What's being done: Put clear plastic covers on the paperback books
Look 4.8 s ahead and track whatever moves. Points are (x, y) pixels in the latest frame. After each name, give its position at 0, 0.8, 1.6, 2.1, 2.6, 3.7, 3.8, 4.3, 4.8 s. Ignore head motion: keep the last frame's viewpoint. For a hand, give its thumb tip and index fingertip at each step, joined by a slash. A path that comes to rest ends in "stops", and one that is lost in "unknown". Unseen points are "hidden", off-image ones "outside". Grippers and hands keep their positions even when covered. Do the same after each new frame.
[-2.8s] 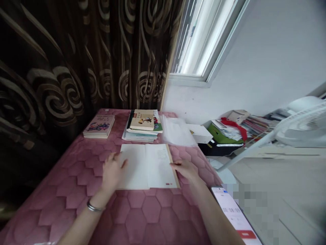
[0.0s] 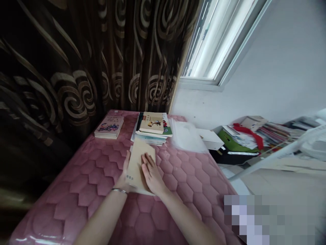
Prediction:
beige illustrated paperback book: (140, 167) (140, 170) (141, 170) (141, 168) (143, 157) (150, 153) (151, 152) (152, 163) (151, 164)
left hand: (138, 152)/(147, 156) (123, 169)/(124, 167) (123, 171)/(124, 170) (122, 170)/(123, 168) (146, 163)/(139, 167) (145, 164)/(145, 160) (145, 161)/(144, 156) (137, 161)/(136, 154) (151, 170)/(151, 158)
right hand: (143, 165)/(142, 155) (135, 169)/(135, 159) (141, 157)/(143, 150) (149, 173)/(149, 171) (145, 176)/(144, 166) (161, 159)/(159, 154) (163, 157)/(160, 153) (163, 159)/(160, 161) (160, 162)/(160, 156)

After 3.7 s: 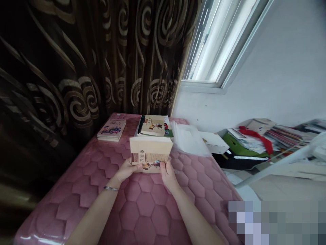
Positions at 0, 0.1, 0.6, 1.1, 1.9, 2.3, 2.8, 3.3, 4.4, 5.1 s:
beige illustrated paperback book: (151, 155) (152, 154) (153, 166) (152, 167) stops
left hand: (145, 166)/(146, 162) (145, 163)/(145, 158) (137, 164)/(137, 156) (151, 173)/(152, 161) (144, 152)/(142, 145) (139, 163)/(142, 157) (139, 169)/(144, 166) (139, 171)/(143, 167) (143, 185)/(143, 188) (137, 184)/(136, 189)
right hand: (162, 161)/(160, 157) (164, 159)/(161, 156) (164, 161)/(161, 164) (161, 165)/(161, 158) (162, 165)/(161, 159) (163, 163)/(161, 155) (163, 170)/(161, 164) (164, 173)/(161, 166) (144, 186)/(142, 185) (164, 186)/(162, 191)

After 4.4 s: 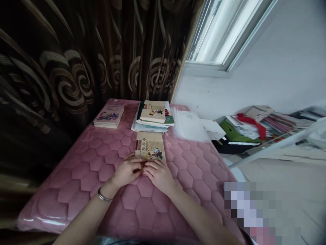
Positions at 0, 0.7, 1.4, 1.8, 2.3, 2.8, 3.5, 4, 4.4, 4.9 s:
beige illustrated paperback book: (151, 150) (150, 153) (150, 150) (150, 152) (150, 152) (150, 152) (144, 157) (148, 145) stops
left hand: (142, 170)/(143, 172) (137, 169)/(136, 173) (145, 171)/(146, 175) (136, 168)/(135, 173) (137, 160)/(134, 161) (143, 156)/(140, 154) (135, 151)/(135, 148) (139, 135)/(141, 133) (129, 137)/(129, 134) (128, 157)/(131, 149)
right hand: (144, 171)/(142, 170) (164, 171)/(162, 174) (147, 172)/(148, 172) (165, 172)/(160, 173) (158, 157)/(162, 161) (159, 154)/(156, 151) (162, 154)/(162, 154) (166, 152)/(167, 154) stops

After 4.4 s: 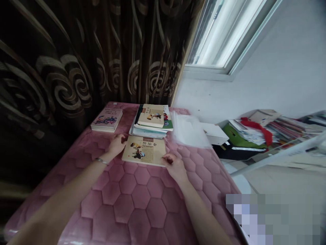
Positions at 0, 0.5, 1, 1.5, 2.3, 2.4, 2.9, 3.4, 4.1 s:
left hand: (125, 142)/(126, 139) (123, 163)/(127, 155) (125, 158)/(128, 157) (141, 163)/(143, 165) (123, 160)/(127, 162) (123, 160)/(127, 162) (143, 162)/(143, 165) (124, 158)/(126, 161) (126, 161)/(128, 160)
right hand: (163, 159)/(163, 160) (163, 159)/(162, 160) (161, 164)/(160, 159) (147, 166)/(146, 165) (164, 166)/(162, 167) (164, 165)/(162, 167) (148, 163)/(147, 166) (164, 165)/(162, 165) (156, 143)/(157, 140)

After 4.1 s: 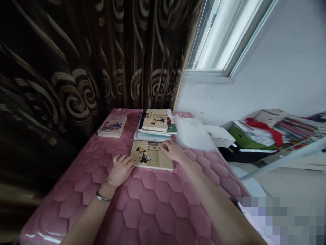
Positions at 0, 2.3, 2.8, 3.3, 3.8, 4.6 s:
beige illustrated paperback book: (151, 155) (151, 162) stops
left hand: (133, 165)/(134, 165) (141, 152)/(143, 150) (148, 152)/(145, 148) (141, 153)/(140, 150) (142, 155)/(141, 155) (141, 162)/(145, 158)
right hand: (162, 147)/(163, 144) (164, 159)/(163, 153) (165, 159)/(167, 156) (164, 159)/(163, 152) (165, 159)/(163, 153) (164, 166)/(164, 157)

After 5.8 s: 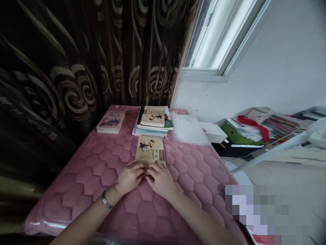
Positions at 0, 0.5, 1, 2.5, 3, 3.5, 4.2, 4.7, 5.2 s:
left hand: (144, 174)/(146, 175) (140, 173)/(141, 177) (134, 172)/(135, 176) (134, 170)/(137, 171) (142, 154)/(137, 154) (138, 147)/(139, 147) (144, 137)/(144, 137) (132, 146)/(132, 144) (132, 146)/(130, 151)
right hand: (147, 176)/(147, 174) (156, 175)/(154, 177) (165, 174)/(162, 178) (166, 176)/(163, 177) (160, 167)/(160, 168) (165, 142)/(163, 141) (165, 142)/(165, 143) (167, 146)/(168, 144) (170, 152)/(167, 151)

